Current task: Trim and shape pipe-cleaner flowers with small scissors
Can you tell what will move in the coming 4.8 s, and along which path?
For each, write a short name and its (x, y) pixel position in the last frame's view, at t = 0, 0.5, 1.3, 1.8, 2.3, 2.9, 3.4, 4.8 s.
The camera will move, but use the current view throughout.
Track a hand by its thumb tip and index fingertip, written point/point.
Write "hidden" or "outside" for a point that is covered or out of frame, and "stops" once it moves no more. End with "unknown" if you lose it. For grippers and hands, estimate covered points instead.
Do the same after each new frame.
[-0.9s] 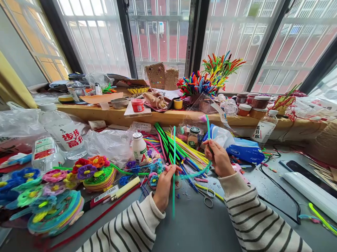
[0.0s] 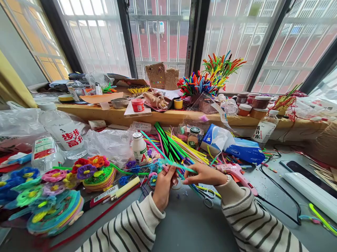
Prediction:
teal pipe cleaner: (182, 168) (194, 147) (207, 161) (190, 163) (189, 165) (190, 166) (195, 153) (188, 187)
teal pipe cleaner: (163, 155) (181, 158) (181, 160) (180, 160) (180, 160) (180, 161) (180, 161) (181, 156)
pink and blue pipe-cleaner flower: (166, 168) (169, 169) (173, 171) (163, 165) (164, 163) (162, 164) (163, 166) (176, 170)
left hand: (177, 165)/(179, 170) (181, 168)/(181, 163) (187, 173)/(190, 173) (179, 167)/(180, 166) (179, 165)/(177, 158) (178, 165)/(177, 165) (180, 167)/(181, 169) (191, 177)/(193, 181)
right hand: (184, 184)/(187, 184) (192, 151)/(192, 157) (217, 137)/(210, 143) (194, 160)/(198, 169) (193, 164)/(197, 171) (191, 164)/(193, 167) (208, 144)/(205, 152) (187, 155)/(183, 163)

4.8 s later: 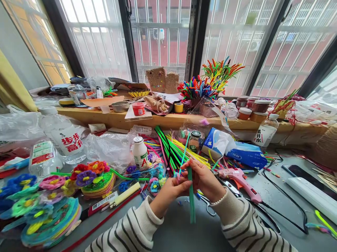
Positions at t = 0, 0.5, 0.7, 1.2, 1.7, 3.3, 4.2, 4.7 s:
teal pipe cleaner: (191, 194) (183, 194) (183, 193) (182, 188) (179, 166) (184, 168) (194, 179) (190, 182)
pink and blue pipe-cleaner flower: (177, 176) (175, 177) (175, 177) (176, 176) (169, 172) (171, 174) (181, 184) (181, 181)
small silver scissors: (207, 203) (207, 203) (207, 203) (207, 203) (210, 205) hidden (208, 187) (201, 194)
left hand: (194, 183)/(196, 187) (190, 179)/(193, 187) (189, 178)/(192, 187) (190, 178)/(193, 186) (179, 170)/(180, 181) (182, 174)/(184, 179) (188, 188)/(196, 186) (192, 188)/(195, 176)
right hand: (189, 160)/(185, 168) (189, 159)/(187, 168) (190, 161)/(189, 165) (191, 160)/(188, 161) (208, 195)/(210, 195) unknown

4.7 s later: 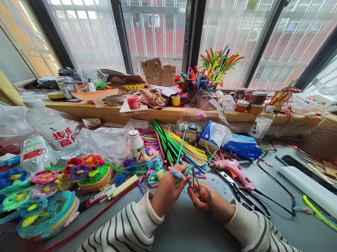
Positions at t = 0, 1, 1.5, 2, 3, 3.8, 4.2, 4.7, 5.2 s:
teal pipe cleaner: (186, 173) (186, 175) (185, 174) (188, 177) (187, 175) (182, 168) (194, 183) (194, 179) (193, 175)
pink and blue pipe-cleaner flower: (177, 173) (180, 180) (179, 180) (179, 180) (178, 178) (172, 171) (184, 181) (183, 178) (181, 177)
small silver scissors: (196, 183) (197, 186) (196, 187) (200, 188) (197, 187) (200, 180) (206, 174) (210, 173) (211, 168)
left hand: (188, 179)/(191, 168) (183, 177)/(189, 172) (185, 177)/(186, 174) (183, 178)/(188, 184) (184, 177)/(187, 181) (181, 172)/(184, 174) (190, 185)/(194, 193) (188, 181)/(193, 188) (189, 178)/(190, 191)
right hand: (202, 188)/(194, 200) (207, 186)/(201, 205) (205, 191)/(198, 207) (216, 180)/(204, 214) (212, 188)/(200, 209) (204, 185)/(202, 198) (196, 181)/(191, 180) (197, 177)/(198, 180) (200, 171)/(200, 175)

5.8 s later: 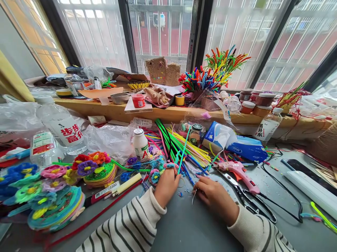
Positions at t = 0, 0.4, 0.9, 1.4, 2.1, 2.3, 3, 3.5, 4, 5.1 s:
teal pipe cleaner: (176, 161) (175, 158) (178, 161) (163, 165) (157, 157) (158, 154) (157, 151) (156, 150) (155, 156) (158, 157)
teal pipe cleaner: (183, 154) (179, 149) (199, 147) (208, 148) (192, 156) (187, 159) (180, 162) (181, 160) (180, 163) (182, 166)
pink and blue pipe-cleaner flower: (171, 167) (168, 165) (171, 167) (157, 155) (152, 152) (152, 151) (151, 152) (150, 152) (150, 153) (153, 154)
left hand: (180, 175)/(178, 176) (179, 167)/(177, 173) (188, 172)/(184, 177) (179, 162)/(169, 165) (172, 156)/(160, 161) (171, 157)/(162, 162) (170, 155)/(159, 161) (169, 154)/(160, 161) (170, 154)/(160, 161) (172, 157)/(161, 162)
right hand: (198, 189)/(195, 193) (195, 188)/(194, 190) (198, 145)/(193, 149) (220, 137)/(214, 136) (198, 153)/(197, 156) (193, 156)/(191, 160) (186, 163)/(185, 164) (186, 164)/(187, 158) (183, 167)/(187, 172) (183, 174)/(187, 178)

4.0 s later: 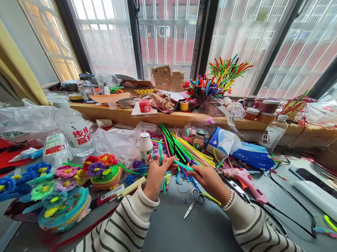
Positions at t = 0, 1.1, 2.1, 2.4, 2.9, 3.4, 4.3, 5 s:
teal pipe cleaner: (161, 160) (164, 160) (168, 164) (174, 174) (177, 183) (179, 184) (180, 182) (180, 181)
teal pipe cleaner: (185, 167) (187, 171) (199, 162) (202, 167) (204, 171) (203, 173) (194, 190) (193, 188)
pink and blue pipe-cleaner flower: (156, 156) (159, 157) (164, 158) (172, 164) (178, 170) stops
left hand: (175, 158)/(166, 164) (178, 160)/(167, 165) (183, 167)/(173, 171) (193, 180)/(180, 179) (195, 187)/(181, 182) (196, 194)/(182, 185) (197, 191)/(184, 185) (198, 188)/(187, 187)
right hand: (188, 172)/(192, 177) (188, 178)/(192, 184) (211, 157)/(209, 158) (218, 151)/(216, 154) (220, 152)/(218, 151) (218, 153)/(217, 151) (204, 164)/(201, 161) (204, 162)/(202, 161)

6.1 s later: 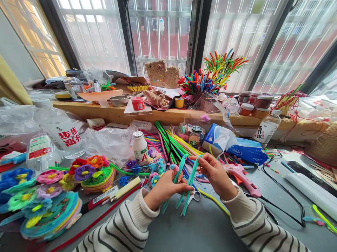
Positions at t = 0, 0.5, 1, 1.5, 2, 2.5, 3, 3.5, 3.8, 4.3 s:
teal pipe cleaner: (175, 179) (177, 182) (176, 180) (179, 177) (171, 167) (167, 160) (168, 162) (166, 160) (167, 160) (164, 161)
teal pipe cleaner: (191, 182) (192, 184) (190, 176) (192, 169) (184, 165) (177, 156) (179, 156) (178, 155) (178, 156) (174, 154)
pink and blue pipe-cleaner flower: (174, 169) (176, 171) (174, 169) (177, 171) (167, 164) (161, 162) (163, 162) (161, 162) stops
pink hot glue gun: (241, 176) (241, 176) (241, 176) (241, 176) (241, 176) (240, 177) (240, 174) (255, 176) stops
large black-handled scissors: hidden hidden (243, 197) (243, 197) (243, 197) (243, 197) (243, 197) (243, 197) (248, 203) (265, 217)
left hand: (195, 189)/(179, 183) (197, 192)/(181, 186) (194, 186)/(180, 183) (194, 182)/(184, 183) (186, 172)/(176, 175) (177, 165)/(170, 170) (178, 165)/(173, 170) (177, 164)/(170, 169) (178, 165)/(170, 170) (176, 163)/(173, 167)
right hand: (201, 159)/(203, 163) (203, 157)/(205, 161) (191, 169)/(191, 171) (195, 161)/(194, 168) (200, 162)/(197, 164) (248, 201)/(251, 201) (245, 184)/(247, 185) (265, 189)/(267, 188) (259, 216)/(258, 214) (255, 211)/(264, 224)

